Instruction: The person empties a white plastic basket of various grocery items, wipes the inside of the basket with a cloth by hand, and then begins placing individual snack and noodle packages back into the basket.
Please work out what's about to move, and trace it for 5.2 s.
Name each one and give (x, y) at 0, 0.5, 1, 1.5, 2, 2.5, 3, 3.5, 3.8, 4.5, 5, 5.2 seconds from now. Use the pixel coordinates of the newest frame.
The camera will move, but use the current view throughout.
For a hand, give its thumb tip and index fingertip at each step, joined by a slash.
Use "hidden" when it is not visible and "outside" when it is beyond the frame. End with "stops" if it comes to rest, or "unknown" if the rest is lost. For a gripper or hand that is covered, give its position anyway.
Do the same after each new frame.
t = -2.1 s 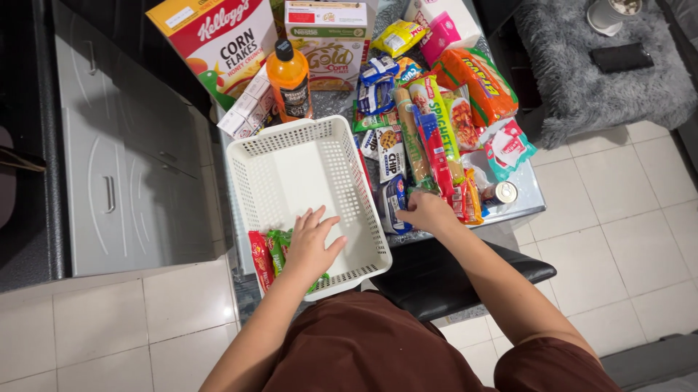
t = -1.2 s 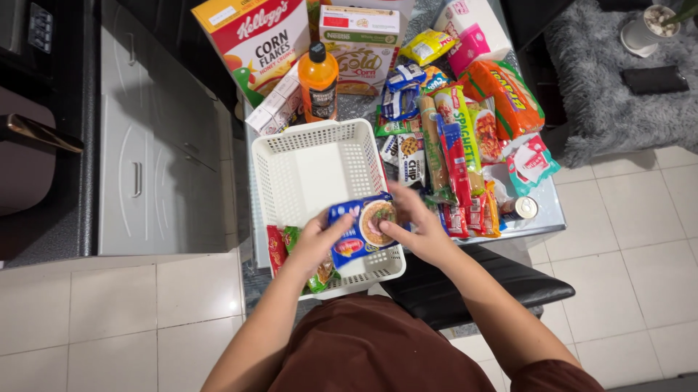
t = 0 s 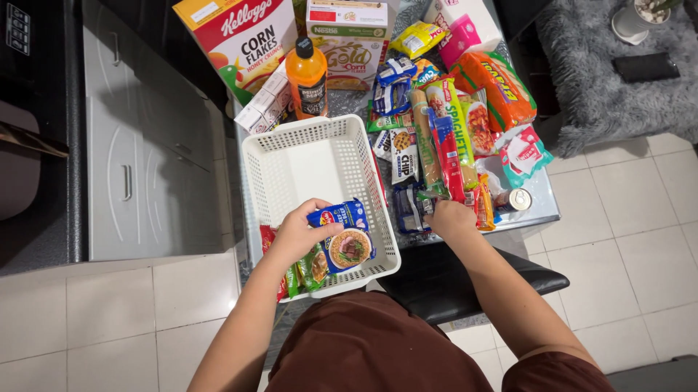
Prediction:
blue instant noodle packet: (344, 236) (332, 257) (332, 264) (327, 270) (327, 270) (327, 270) (327, 270) (327, 270) (331, 265) (326, 256) stops
blue instant noodle packet: (411, 209) (406, 210) (407, 208) (361, 198) (355, 200) (354, 203) (343, 223) (364, 233) (341, 249) (349, 254) (347, 254) (346, 247)
left hand: (341, 228)/(334, 215) (342, 247)/(332, 233) (343, 242)/(327, 222) (346, 191)/(344, 190) (336, 187)/(338, 189) (332, 189)/(334, 187) (317, 196)/(336, 194) (332, 214)/(323, 200) (340, 231)/(331, 220) (349, 251)/(330, 220) (349, 245)/(332, 221) (348, 256)/(334, 222)
right hand: (424, 218)/(442, 213) (422, 219)/(429, 216) (429, 212)/(435, 201) (385, 233)/(379, 197) (377, 237)/(372, 202) (375, 237)/(369, 204) (365, 243)/(353, 220) (358, 245)/(373, 230) (338, 261)/(350, 246) (432, 220)/(450, 217) (438, 217)/(440, 219) (435, 224)/(450, 223)

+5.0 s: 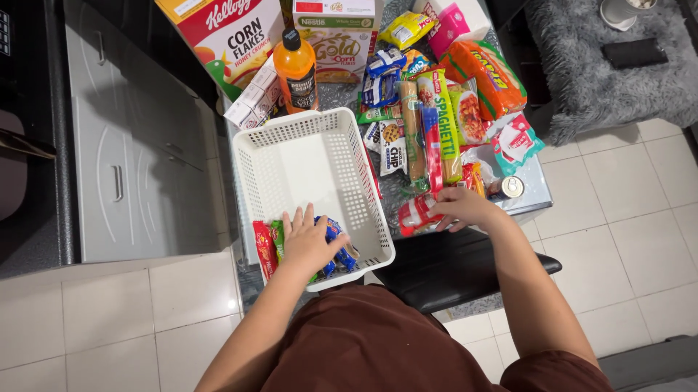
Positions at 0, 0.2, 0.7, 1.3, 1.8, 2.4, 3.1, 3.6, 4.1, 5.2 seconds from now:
red instant noodle packet: (422, 213) (414, 206) (370, 202) (360, 211) (284, 193) (272, 202) (260, 199) stops
blue instant noodle packet: (385, 63) (385, 63) (385, 63) (385, 63) (385, 63) (385, 63) (379, 53) (384, 60) (363, 109) (310, 172)
left hand: (343, 239)/(325, 216) (342, 250)/(327, 216) (346, 206)/(366, 201) (344, 208)/(355, 205) (288, 188)/(269, 176) (271, 198)/(254, 175) (320, 197)/(297, 170) (321, 177)/(302, 149) (340, 128)/(340, 119) (305, 173)/(285, 174)
right hand: (431, 209)/(434, 211) (428, 216)/(443, 214) (381, 237)/(389, 232) (379, 219)/(375, 212) (435, 194)/(446, 187) (452, 191)/(476, 177) (375, 82)/(375, 60) (387, 71)/(387, 70) (394, 98)/(389, 102) (365, 115)/(364, 81)

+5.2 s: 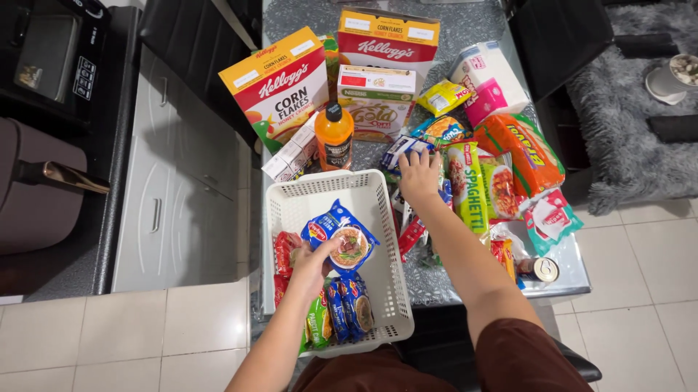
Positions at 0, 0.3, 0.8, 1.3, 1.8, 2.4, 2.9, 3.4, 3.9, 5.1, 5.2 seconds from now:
blue instant noodle packet: (340, 237) (334, 243) (350, 247) (353, 265) (367, 308) (364, 313) stops
blue instant noodle packet: (405, 154) (401, 157) (406, 208) (380, 273) (388, 309) (379, 320) (379, 322) (377, 315) stops
red instant noodle packet: (474, 284) (474, 284) (474, 284) (474, 284) (474, 284) (474, 284) (474, 284) (480, 277) (487, 281) (344, 276) (348, 276)
yellow-orange instant noodle packet: (503, 257) (503, 257) (503, 257) (503, 257) (503, 257) (503, 257) (503, 257) (500, 256) (507, 259) (397, 271) (415, 260)
left hand: (335, 237)/(315, 233) (329, 241)/(326, 231) (341, 243)/(337, 231) (362, 260)/(359, 243) (377, 298)/(364, 271) (371, 313)/(351, 265) (375, 314)/(367, 277) (368, 286)/(351, 251) (367, 282)/(350, 250) (338, 259)/(348, 243) (335, 258)/(343, 242)
right hand: (398, 181)/(400, 150) (415, 160)/(415, 158) (442, 208)/(441, 211) (413, 245)/(407, 237) (395, 292)/(388, 261) (371, 284)/(382, 274) (369, 287)/(378, 279) (476, 273)/(520, 249) (479, 277)/(516, 270) (393, 285)/(413, 248) (412, 271)/(430, 240)

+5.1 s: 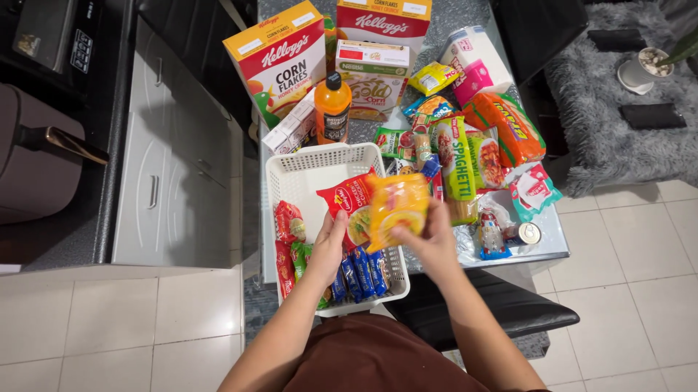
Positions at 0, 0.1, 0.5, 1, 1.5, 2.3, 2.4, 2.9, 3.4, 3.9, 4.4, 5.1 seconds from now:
red instant noodle packet: (289, 222) (289, 222) (289, 222) (289, 222) (280, 219) (279, 214) (279, 213) (277, 201) stops
red instant noodle packet: (349, 207) (353, 208) (332, 209) (307, 212) (303, 218) (292, 216) (292, 213) (290, 199) stops
yellow-orange instant noodle packet: (397, 209) (413, 199) (360, 207) (323, 208) (318, 210) (305, 211) (304, 210) (308, 202) stops
green spaghetti pack: (457, 169) (457, 169) (457, 169) (457, 169) (457, 169) (457, 169) (457, 169) (457, 169) (457, 169) (444, 153) (437, 177) (437, 177)
left hand: (339, 213)/(348, 201) (335, 212)/(343, 201) (339, 212)/(338, 201) (302, 212)/(300, 206) (288, 236)/(269, 221) (292, 228)/(274, 206) (302, 224)/(274, 200) (319, 214)/(311, 198) stops
right hand: (391, 233)/(410, 200) (409, 219)/(426, 192) (372, 221)/(377, 193) (324, 209)/(326, 199) (314, 220)/(324, 203) (302, 224)/(313, 208) (303, 227)/(313, 208) (315, 239)/(321, 227) (429, 183)/(445, 159) (440, 187)/(458, 176) (439, 199)/(460, 186) (481, 167)/(477, 171)

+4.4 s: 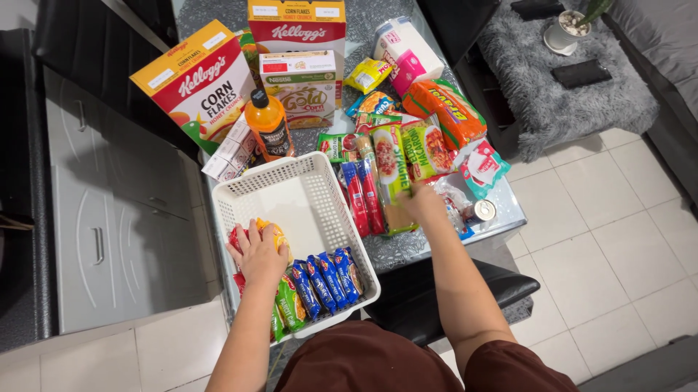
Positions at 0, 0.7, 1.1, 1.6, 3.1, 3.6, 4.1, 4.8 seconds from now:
red instant noodle packet: (236, 238) (232, 240) (235, 254) (235, 254) (235, 254) (238, 250) (230, 244) (224, 234)
red instant noodle packet: (248, 235) (246, 236) (250, 240) (257, 248) (257, 248) (245, 247) (237, 246) hidden
yellow-orange instant noodle packet: (273, 236) (271, 237) (273, 236) hidden (303, 230) (273, 239) (267, 239) (266, 235)
elbow macaroni bag: (426, 148) (424, 147) (437, 134) (295, 207) (253, 191) stops
left hand: (283, 248)/(273, 227) (283, 246)/(271, 225) (293, 238)/(275, 217) (306, 216)/(290, 203) (226, 218)/(203, 207) (239, 253)/(223, 235) (247, 247)/(214, 232) (277, 243)/(260, 218)
right hand: (399, 200)/(416, 183) (432, 160)/(430, 163) (451, 156)/(457, 153) (336, 244)/(333, 225) (305, 229)/(316, 204) (270, 234)/(277, 227) (266, 240)/(276, 225) (294, 209)/(295, 203)

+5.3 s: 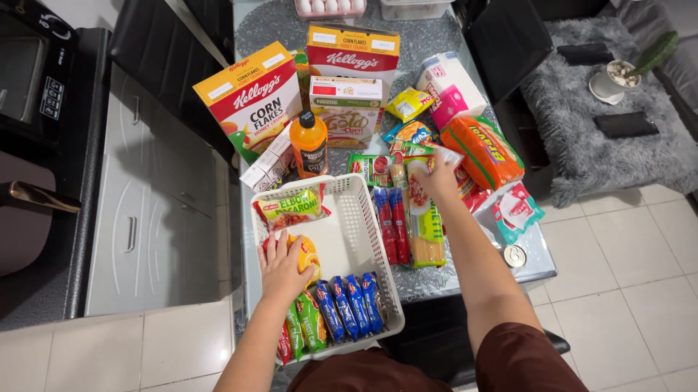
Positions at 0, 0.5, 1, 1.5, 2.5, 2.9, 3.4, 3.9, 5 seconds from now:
red instant noodle packet: (268, 246) (269, 244) (269, 246) (269, 247) (270, 262) stops
blue and orange snack bag: (409, 135) (409, 135) (409, 135) (413, 130) (333, 222) (314, 237) (318, 245) stops
left hand: (313, 267)/(299, 237) (313, 264)/(300, 233) (314, 262)/(301, 232) (315, 263)/(303, 232) (339, 232)/(333, 223) (315, 231)/(312, 228) (317, 234)/(315, 233) stops
right hand: (415, 171)/(439, 147) (424, 155)/(438, 148) (420, 136)/(435, 119) (424, 136)/(432, 127) (354, 241)/(360, 242) (408, 147)/(408, 147) (413, 139)/(415, 137) (421, 117)/(422, 112) (416, 120)/(435, 122)

